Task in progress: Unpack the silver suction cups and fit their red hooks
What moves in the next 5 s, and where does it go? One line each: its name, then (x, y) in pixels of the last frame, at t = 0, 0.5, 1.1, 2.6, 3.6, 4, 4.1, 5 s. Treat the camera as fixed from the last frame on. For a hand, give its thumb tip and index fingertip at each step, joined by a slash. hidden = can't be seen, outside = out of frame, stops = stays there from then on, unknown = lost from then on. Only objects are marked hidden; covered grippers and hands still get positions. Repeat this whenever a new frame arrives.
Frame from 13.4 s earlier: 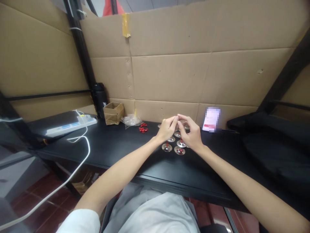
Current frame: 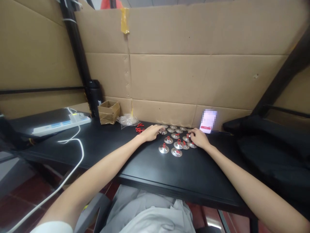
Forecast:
silver suction cup: hidden hidden hidden (196, 135) (194, 137) (194, 133) (191, 130) (175, 134)
red hook: hidden hidden hidden hidden (146, 130) (154, 128) (157, 126) (171, 132)
left hand: (158, 132)/(165, 131) (160, 132)/(164, 132) (176, 139)/(178, 146) (152, 131)/(157, 128) (145, 132)/(146, 129) (154, 129)/(154, 130) (158, 129)/(159, 129) (171, 134)/(172, 133)
right hand: (192, 133)/(187, 134) (191, 132)/(187, 131) (182, 138)/(182, 135) (195, 136)/(192, 131) (191, 139)/(194, 135) (192, 133)/(195, 132) (188, 132)/(192, 130) (176, 129)/(176, 131)

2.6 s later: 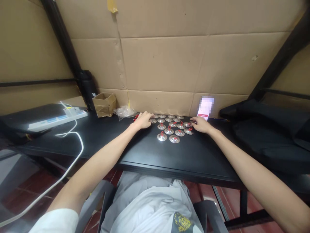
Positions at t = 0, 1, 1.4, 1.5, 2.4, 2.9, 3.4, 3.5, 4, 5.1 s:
silver suction cup: (193, 122) (191, 125) (191, 120) (188, 118) (171, 121) (169, 121) (169, 116) (170, 117) (170, 119) (176, 118)
red hook: hidden (144, 120) (151, 118) (155, 116) (168, 120) (168, 120) (169, 117) hidden hidden (177, 116)
left hand: (150, 121)/(155, 118) (144, 122)/(144, 120) (152, 119)/(152, 119) (156, 119)/(157, 118) (169, 122)/(169, 121) (168, 121)/(168, 121) (170, 119)/(170, 119) (171, 119)/(170, 118) (173, 120)/(169, 116) (174, 125)/(171, 113)
right hand: (192, 124)/(190, 119) (189, 126)/(191, 123) (189, 120)/(192, 120) (185, 119)/(189, 118) (173, 116)/(173, 119) (172, 120)/(170, 118) (173, 118)/(171, 115) (174, 117)/(172, 116) (173, 119)/(173, 119) (178, 113)/(179, 115)

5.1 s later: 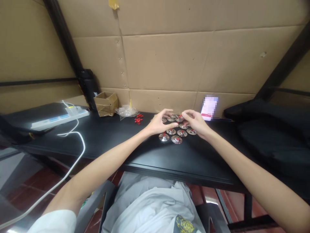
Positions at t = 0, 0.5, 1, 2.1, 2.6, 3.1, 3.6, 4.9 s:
silver suction cup: (180, 118) (193, 120) (190, 118) stops
red hook: (181, 116) (192, 118) (190, 117) (190, 117) (190, 117) (190, 117) hidden hidden
silver suction cup: (155, 121) (155, 121) (156, 123) (155, 127) (163, 128) (164, 116) (163, 114) (162, 114)
red hook: hidden hidden hidden (143, 117) (146, 112) (154, 109) (159, 113) (159, 112)
left hand: (176, 125)/(173, 113) (154, 123)/(158, 119) (152, 124)/(159, 119) (142, 119)/(144, 119) (148, 112)/(146, 111) (160, 113)/(158, 109) (163, 115)/(163, 114) (163, 114)/(163, 115)
right hand: (181, 113)/(182, 115) (196, 117)/(196, 117) (193, 115)/(194, 112) (155, 129)/(156, 128) (159, 132)/(160, 128) (162, 117)/(162, 123) (167, 109)/(164, 112) (163, 114)/(162, 111)

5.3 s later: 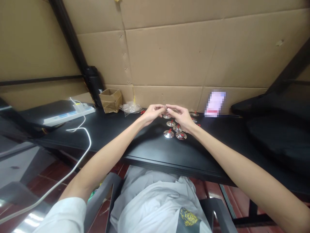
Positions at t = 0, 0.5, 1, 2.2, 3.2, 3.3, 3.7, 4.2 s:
silver suction cup: (166, 109) (166, 108) (165, 108) (164, 109) (167, 114) (165, 116) (160, 122) (160, 122)
left hand: (168, 109)/(168, 110) (168, 109)/(160, 105) (166, 110)/(158, 103) (165, 110)/(157, 102) (168, 119)/(167, 116) (167, 119)/(165, 118) (163, 122)/(162, 120) (145, 121)/(146, 119)
right hand: (167, 109)/(166, 106) (168, 109)/(167, 107) (168, 109)/(167, 107) (167, 110)/(165, 108) (166, 111)/(167, 113) (166, 112)/(166, 114) (167, 119)/(166, 113) (170, 121)/(170, 120)

